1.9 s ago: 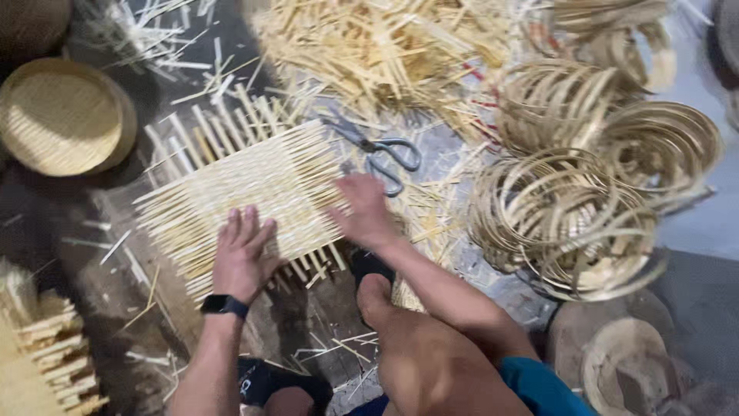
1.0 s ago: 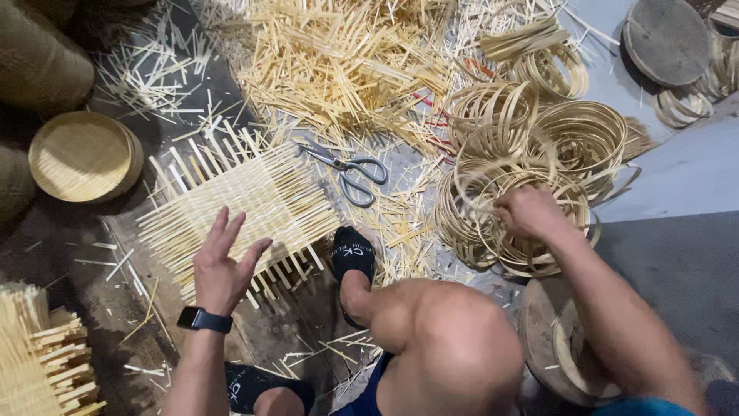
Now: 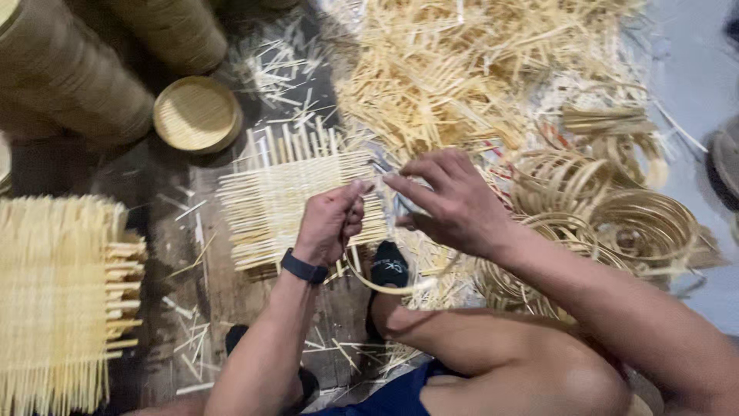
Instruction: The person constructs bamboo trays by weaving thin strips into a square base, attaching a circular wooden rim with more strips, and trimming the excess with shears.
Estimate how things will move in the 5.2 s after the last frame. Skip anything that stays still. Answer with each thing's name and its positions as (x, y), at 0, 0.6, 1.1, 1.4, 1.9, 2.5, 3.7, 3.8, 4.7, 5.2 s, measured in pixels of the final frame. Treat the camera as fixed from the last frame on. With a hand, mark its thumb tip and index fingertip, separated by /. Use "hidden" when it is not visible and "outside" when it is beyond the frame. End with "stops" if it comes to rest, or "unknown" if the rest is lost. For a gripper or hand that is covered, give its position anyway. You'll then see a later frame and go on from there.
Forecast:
woven bamboo mat (tray base): (298, 203) (298, 203) (298, 203) (298, 203) (298, 203) (298, 203) (293, 180) (291, 180) (309, 186) (304, 216)
bamboo rim hoop: (398, 237) (376, 275) (335, 245) (332, 242) (310, 208) (308, 207) (302, 194) (301, 193) (316, 197) (309, 218)
left hand: (357, 182)/(371, 188) (315, 189)/(336, 228) (283, 199)/(291, 210) (278, 193)/(280, 210) (270, 216)/(265, 212) (273, 223)/(267, 216) (287, 166)/(286, 158) (284, 163)/(285, 158) (310, 163)/(311, 155) (296, 178)/(300, 180)
right hand: (398, 231)/(394, 195) (340, 226)/(340, 220) (370, 185)/(361, 203) (358, 186)/(351, 199) (346, 193)/(349, 188) (342, 186)/(346, 183) (287, 242)/(284, 203) (291, 243)/(284, 209) (297, 243)/(290, 212) (315, 175)/(319, 182)

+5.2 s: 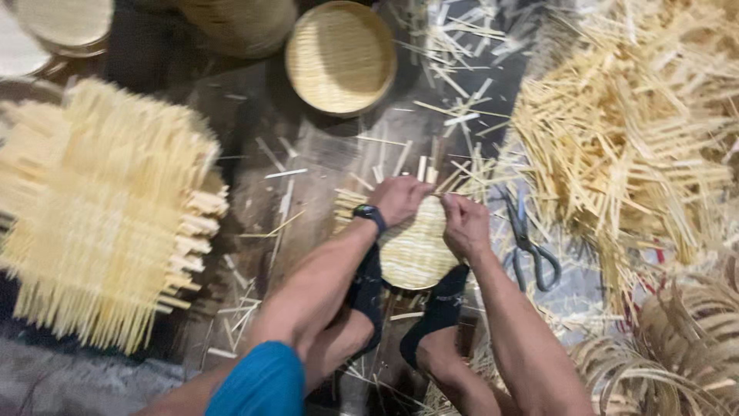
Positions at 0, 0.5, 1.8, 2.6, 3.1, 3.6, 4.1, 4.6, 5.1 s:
woven bamboo mat (tray base): (413, 238) (431, 255) (444, 275) (439, 271) (441, 279) stops
bamboo rim hoop: (416, 240) (429, 251) hidden hidden hidden hidden hidden hidden hidden
metal shears: (524, 242) (524, 242) (513, 322) (486, 274) (498, 272) (503, 276) (489, 269) (485, 262) (500, 273)
left hand: (425, 189)/(426, 189) (454, 235)/(441, 199) (458, 298)/(463, 257) (455, 293)/(452, 249) (441, 309)/(465, 267) (457, 300)/(454, 250) (428, 291)/(463, 260) (456, 298)/(446, 258) (445, 307)/(451, 256)
right hand: (448, 197)/(446, 203) (624, 247)/(610, 249) (497, 336)/(509, 334) (496, 289)/(515, 285) (510, 280)/(526, 274) (508, 284)/(517, 272) (503, 282)/(510, 280) (494, 272)/(511, 286) (509, 283)/(518, 274)

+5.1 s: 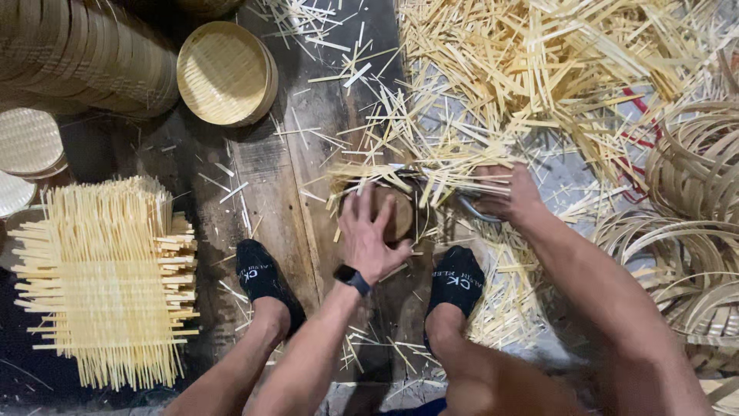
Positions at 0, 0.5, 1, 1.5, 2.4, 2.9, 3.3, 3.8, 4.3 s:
woven bamboo mat (tray base): (381, 210) (379, 212) (384, 213) (377, 214) (378, 224) (386, 224) (390, 226) (387, 226) (378, 220)
bamboo rim hoop: hidden (379, 213) (384, 214) (377, 214) (378, 224) (386, 224) (390, 226) (387, 226) (378, 220)
metal shears: (453, 187) (443, 183) (431, 186) (437, 191) (451, 189) (510, 150) (502, 145) stops
round dark wooden mold: (382, 211) (380, 212) (385, 214) (379, 215) (381, 224) (388, 224) (391, 226) (389, 225) (380, 218)
left hand: (405, 241)/(380, 190) (400, 244)/(380, 185) (403, 242)/(390, 189) (404, 243)/(394, 193) (376, 262)/(405, 221) (393, 181)/(385, 179) (405, 183)/(394, 181) (354, 214)/(349, 211) (360, 244)/(366, 242)
right hand: (471, 194)/(481, 181) (463, 190)/(463, 168) (464, 191)/(466, 174) (467, 195)/(466, 182) (459, 174)/(471, 178) (485, 202)/(513, 175) (425, 218)/(429, 219) (430, 223)/(431, 220) (415, 238)/(417, 245)

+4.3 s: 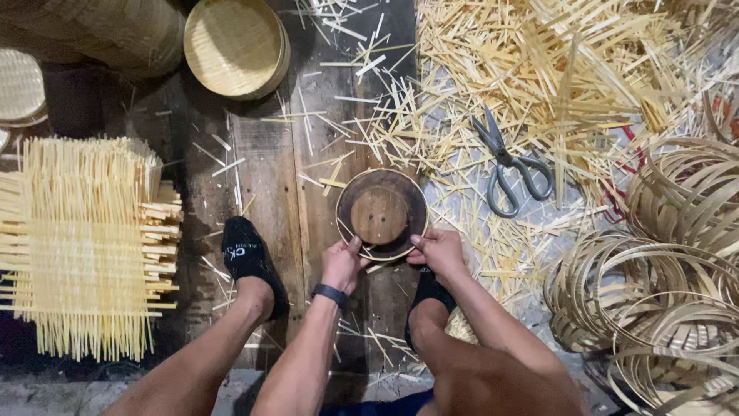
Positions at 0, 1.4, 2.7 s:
woven bamboo mat (tray base): (382, 215) (317, 112) (224, 31)
bamboo rim hoop: (382, 215) (317, 112) (224, 31)
round dark wooden mold: (381, 215) (495, 204) (381, 190)
left hand: (358, 238)/(363, 237) (308, 167)/(323, 148) (243, 185)/(238, 170)
right hand: (413, 238)/(414, 245) (473, 209)/(512, 176) (418, 197)/(420, 203)

